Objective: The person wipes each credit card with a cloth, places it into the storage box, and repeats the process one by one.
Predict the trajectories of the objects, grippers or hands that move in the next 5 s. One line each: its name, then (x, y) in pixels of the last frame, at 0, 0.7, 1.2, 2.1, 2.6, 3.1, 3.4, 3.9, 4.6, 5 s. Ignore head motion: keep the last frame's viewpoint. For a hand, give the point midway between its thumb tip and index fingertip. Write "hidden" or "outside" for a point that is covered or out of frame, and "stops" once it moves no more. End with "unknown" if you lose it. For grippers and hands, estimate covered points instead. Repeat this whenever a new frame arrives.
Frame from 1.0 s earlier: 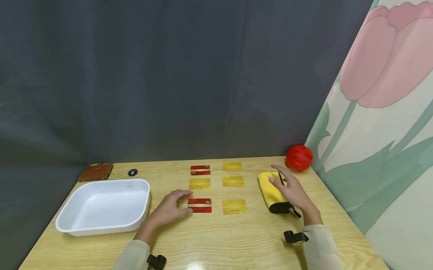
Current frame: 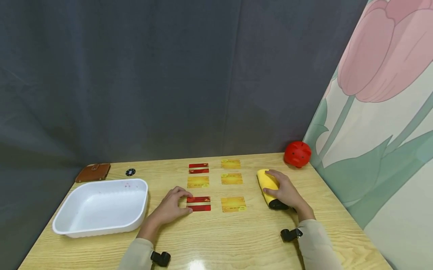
red credit card: (199, 204) (199, 203) (198, 201) (201, 191) (202, 179) (207, 182) (204, 183) (204, 182) (209, 178) (211, 180)
folded yellow cloth with black edge: (271, 189) (269, 190) (269, 190) (271, 183) (254, 179) (234, 188) (227, 191) (226, 190) (246, 180) (248, 179)
left hand: (198, 203) (198, 204) (198, 202) (199, 191) (199, 180) (206, 182) stops
right hand: (269, 181) (267, 184) (266, 183) (270, 173) (252, 171) (231, 183) (223, 188) (223, 186) (243, 173) (246, 172)

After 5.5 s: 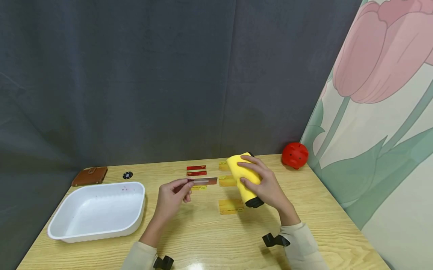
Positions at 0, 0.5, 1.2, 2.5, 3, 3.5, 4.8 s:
red credit card: (202, 181) (199, 178) (203, 180) (206, 182) (189, 177) (140, 180) (121, 202)
folded yellow cloth with black edge: (246, 180) (246, 180) (239, 185) (233, 185) (254, 177) (260, 175) (263, 174)
left hand: (198, 183) (194, 178) (200, 181) (204, 183) (184, 175) (135, 179) (117, 198)
right hand: (244, 172) (244, 172) (236, 178) (230, 179) (252, 168) (259, 166) (263, 165)

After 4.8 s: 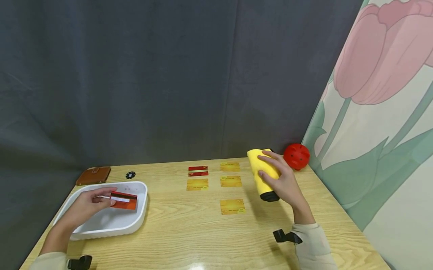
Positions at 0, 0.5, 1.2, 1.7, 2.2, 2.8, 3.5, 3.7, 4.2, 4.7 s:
left hand: (120, 197) (119, 197) (115, 194) (138, 183) (186, 182) (216, 194) (228, 201) (230, 203) (231, 206) (231, 207)

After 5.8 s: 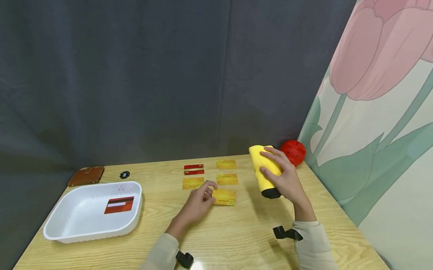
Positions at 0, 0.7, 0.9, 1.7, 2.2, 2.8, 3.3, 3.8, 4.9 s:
yellow credit card: (224, 197) (197, 182) (196, 183) (193, 186) (201, 186) (201, 186) (203, 184) (198, 185) (192, 176)
folded yellow cloth with black edge: (266, 172) (259, 174) (248, 177) (216, 197) (224, 189) (243, 180) stops
left hand: (222, 195) (194, 184) (194, 186) (200, 186) (201, 185) (197, 188) (197, 188) (192, 185) (188, 178)
right hand: (266, 162) (258, 164) (247, 169) (212, 194) (221, 185) (240, 171) stops

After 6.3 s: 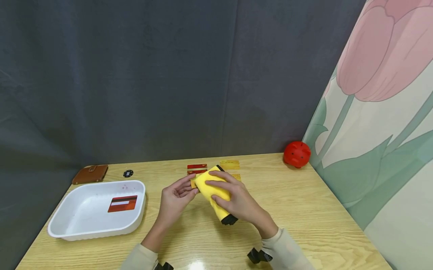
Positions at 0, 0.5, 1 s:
yellow credit card: (194, 183) (204, 184) (195, 178)
folded yellow cloth with black edge: (216, 194) (227, 187) (248, 178)
left hand: (202, 183) (203, 184) (190, 180)
right hand: (213, 191) (224, 181) (247, 169)

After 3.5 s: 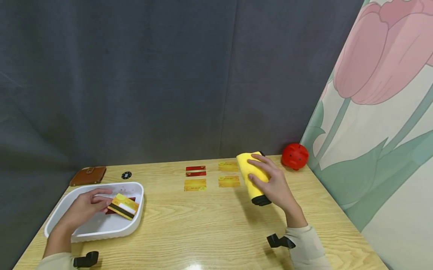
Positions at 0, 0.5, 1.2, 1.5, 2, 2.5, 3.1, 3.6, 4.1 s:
folded yellow cloth with black edge: (254, 178) (254, 178) (254, 179) (254, 178) (257, 178) (260, 177) stops
left hand: (117, 197) (113, 198) (112, 199) (118, 194) (153, 179) (188, 178) (195, 184) stops
right hand: (253, 169) (253, 170) (253, 170) (253, 169) (256, 168) (259, 167) (261, 166) stops

